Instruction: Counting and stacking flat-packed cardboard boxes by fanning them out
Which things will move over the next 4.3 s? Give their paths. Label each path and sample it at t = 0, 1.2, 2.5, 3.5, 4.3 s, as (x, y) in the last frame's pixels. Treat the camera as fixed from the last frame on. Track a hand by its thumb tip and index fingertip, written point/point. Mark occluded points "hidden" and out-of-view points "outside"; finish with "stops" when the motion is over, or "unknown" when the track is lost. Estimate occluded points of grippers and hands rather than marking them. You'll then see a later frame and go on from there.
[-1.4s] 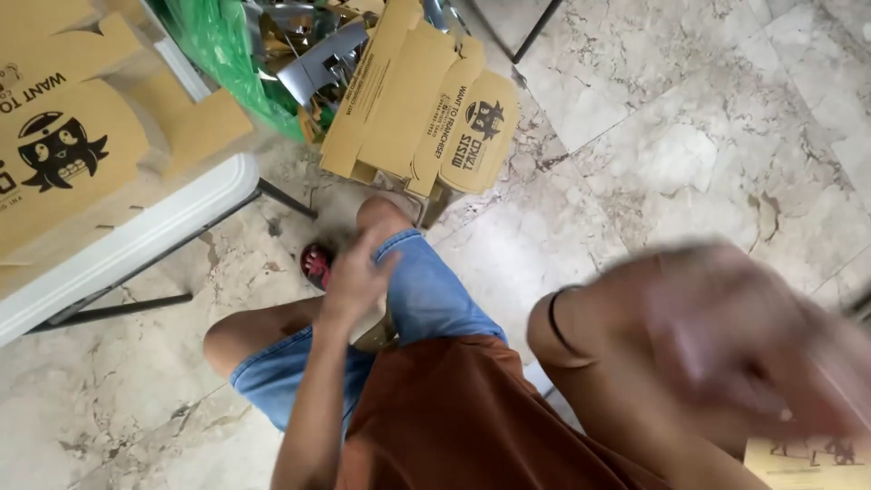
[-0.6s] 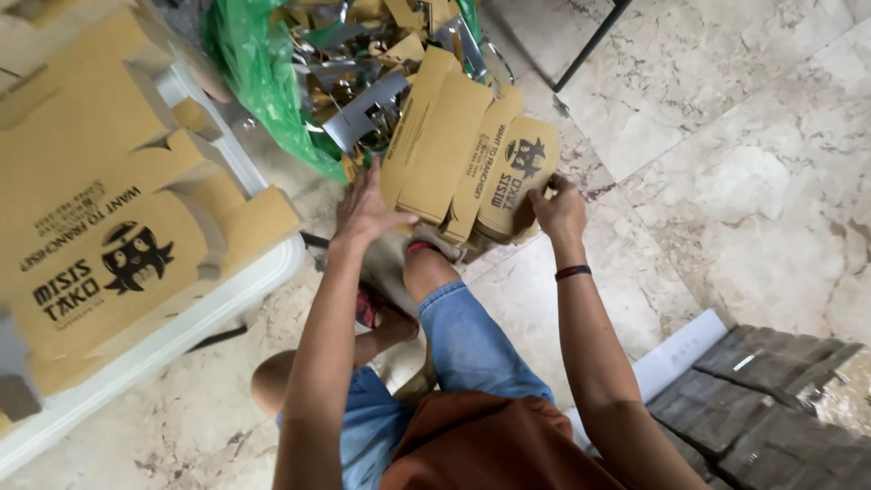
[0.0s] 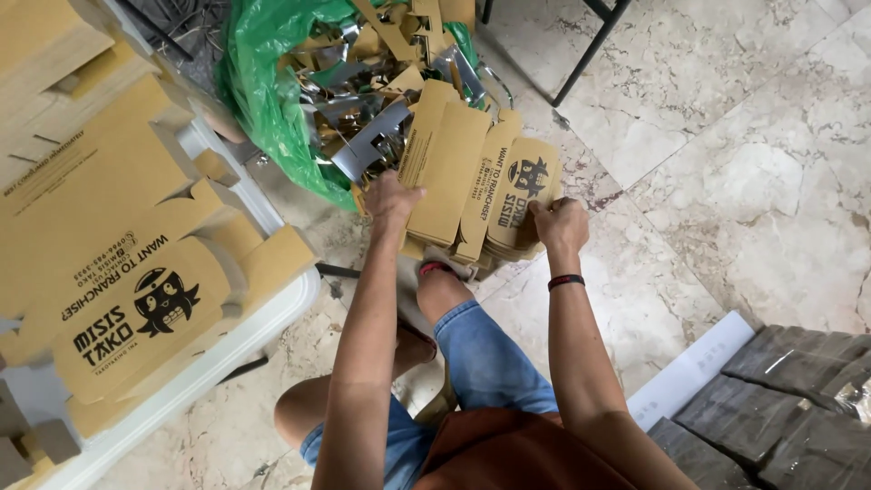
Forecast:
thick stack of flat printed cardboard boxes: (476, 171) (487, 150) (488, 195) (408, 365) outside
left hand: (425, 190)/(401, 181) (414, 181)/(380, 145) (442, 221)/(421, 210) (370, 365)/(371, 356) outside/(307, 463)
right hand: (530, 207)/(546, 213) (517, 155)/(508, 143) (504, 199)/(551, 171) (470, 356)/(539, 319) (368, 401)/(391, 382)

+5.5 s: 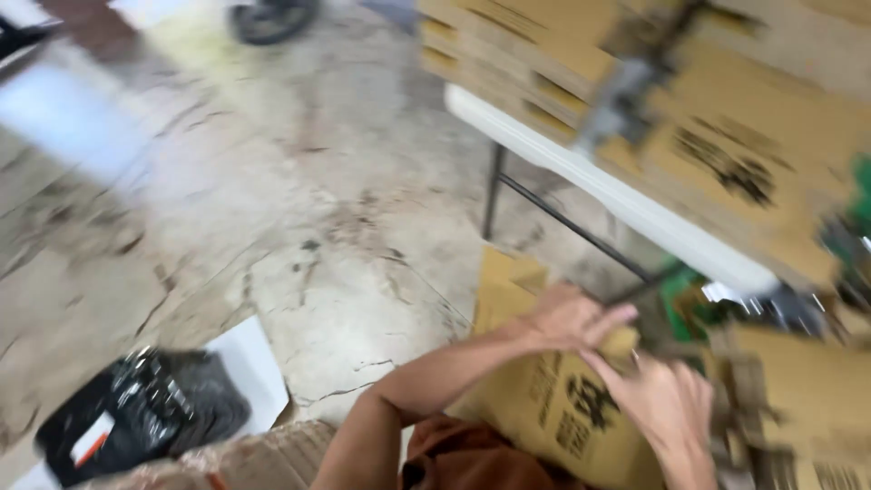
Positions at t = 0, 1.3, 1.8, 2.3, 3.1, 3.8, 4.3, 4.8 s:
thick stack of flat printed cardboard boxes: (558, 388) (566, 399) (592, 399) (593, 402) (592, 394) stops
left hand: (632, 320)/(583, 333) (551, 286)/(531, 321) (546, 283)/(524, 323) (547, 284)/(528, 326) (536, 279)/(516, 313) stops
right hand: (584, 361)/(637, 382) (737, 397)/(681, 382) (653, 463)/(632, 434) (648, 457)/(627, 424) (649, 438)/(648, 397) (643, 439)/(639, 400) (651, 410)/(659, 367) (636, 446)/(634, 398)

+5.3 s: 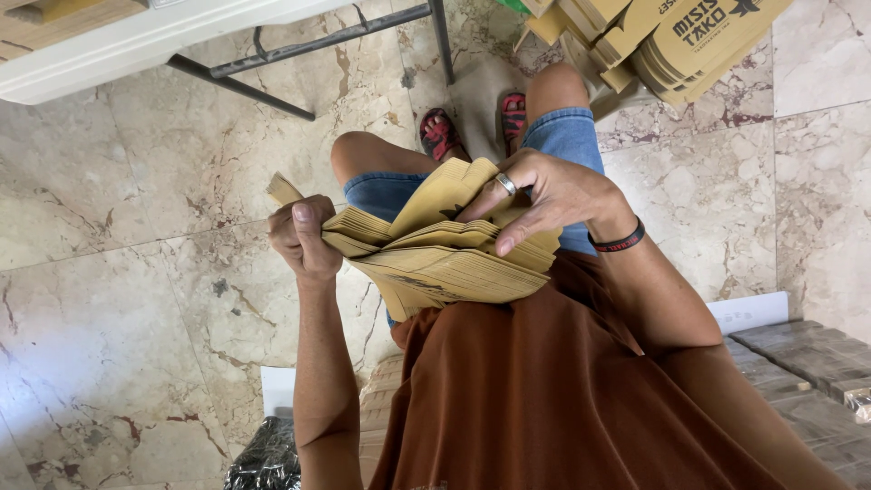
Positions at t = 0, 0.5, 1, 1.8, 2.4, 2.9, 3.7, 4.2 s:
thick stack of flat printed cardboard boxes: (435, 242) (432, 241) (430, 243) (435, 241) (416, 232) (436, 225) (435, 217) (431, 226)
left hand: (300, 208)/(330, 245) (304, 205)/(335, 237) (306, 204)/(336, 239) (308, 199)/(337, 234) (292, 137)/(314, 205) (326, 127)/(355, 189) (289, 178)/(332, 217) (283, 194)/(300, 242)
right hand: (499, 252)/(466, 220) (487, 220)/(459, 211) (485, 274)/(458, 220) (491, 250)/(467, 209) (471, 162)/(440, 156) (518, 146)/(472, 146) (476, 236)/(443, 170) (482, 260)/(441, 190)

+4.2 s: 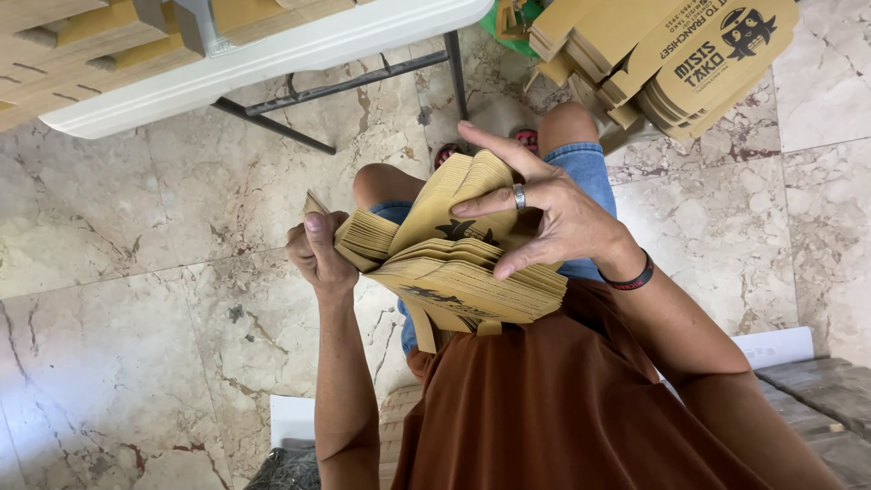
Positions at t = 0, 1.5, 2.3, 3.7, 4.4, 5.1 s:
left hand: (313, 217)/(325, 262) (324, 226)/(331, 268) (324, 227)/(332, 267) (330, 228)/(339, 270) stops
right hand: (498, 279)/(460, 213) (490, 306)/(452, 247) (497, 301)/(453, 245) (490, 313)/(449, 248) (479, 249)/(442, 255) (501, 305)/(451, 257)

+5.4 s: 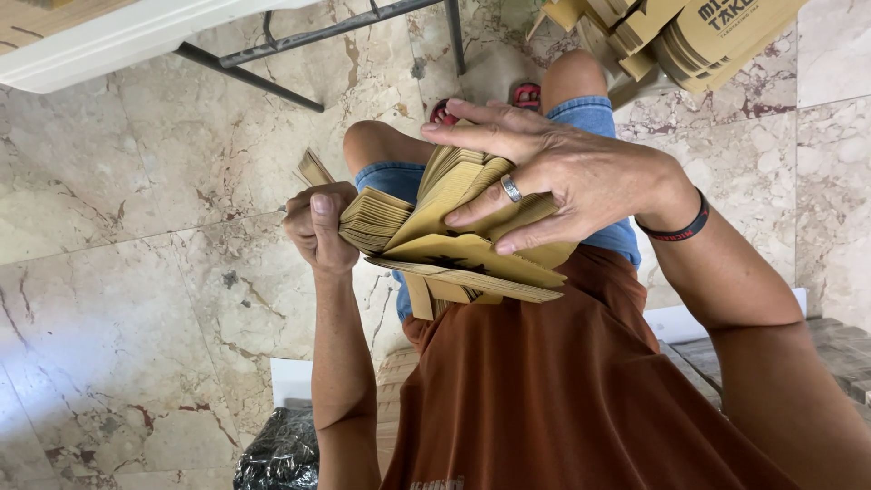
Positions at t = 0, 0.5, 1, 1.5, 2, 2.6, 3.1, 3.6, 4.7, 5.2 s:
right hand: (500, 252)/(455, 227) (509, 291)/(455, 225) (466, 289)/(442, 229) (480, 286)/(441, 226) (484, 287)/(440, 223) (485, 281)/(443, 223) (492, 226)/(429, 219) (468, 286)/(430, 227) (480, 225)/(424, 223) (470, 296)/(424, 229)

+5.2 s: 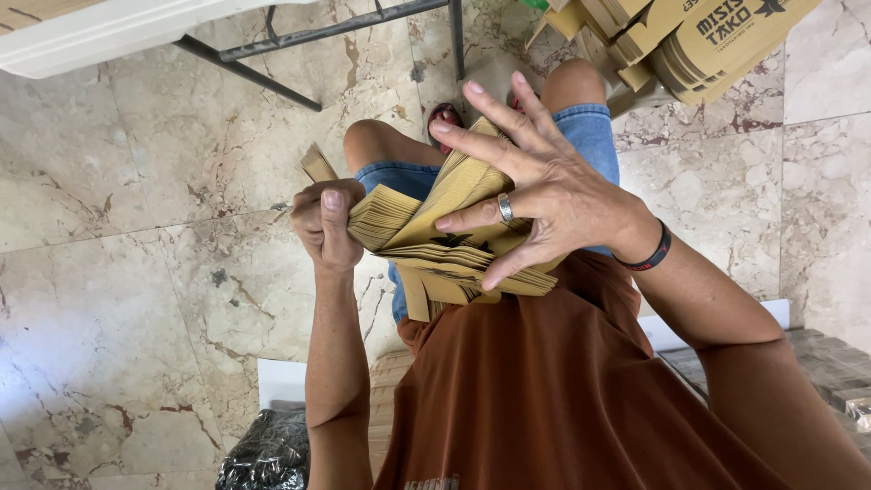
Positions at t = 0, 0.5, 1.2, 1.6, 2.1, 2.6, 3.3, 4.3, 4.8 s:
thick stack of flat printed cardboard boxes: (444, 235) (442, 237) (446, 233) (467, 184) (404, 225) (459, 197) (416, 168) outside outside
thin bunch of flat printed cardboard boxes: hidden hidden hidden hidden (635, 148) outside outside stops
left hand: (333, 189)/(334, 233) (333, 195)/(336, 237) (343, 167)/(362, 197) (414, 115)/(411, 106) (417, 155)/(404, 96) (415, 177)/(410, 133) (373, 169)/(360, 111) outside outside
right hand: (475, 296)/(432, 228) (478, 291)/(436, 233) (463, 215)/(472, 222) (513, 230)/(506, 222) (778, 173)/(783, 163) (760, 19)/(746, 68) (503, 187)/(498, 154) outside outside

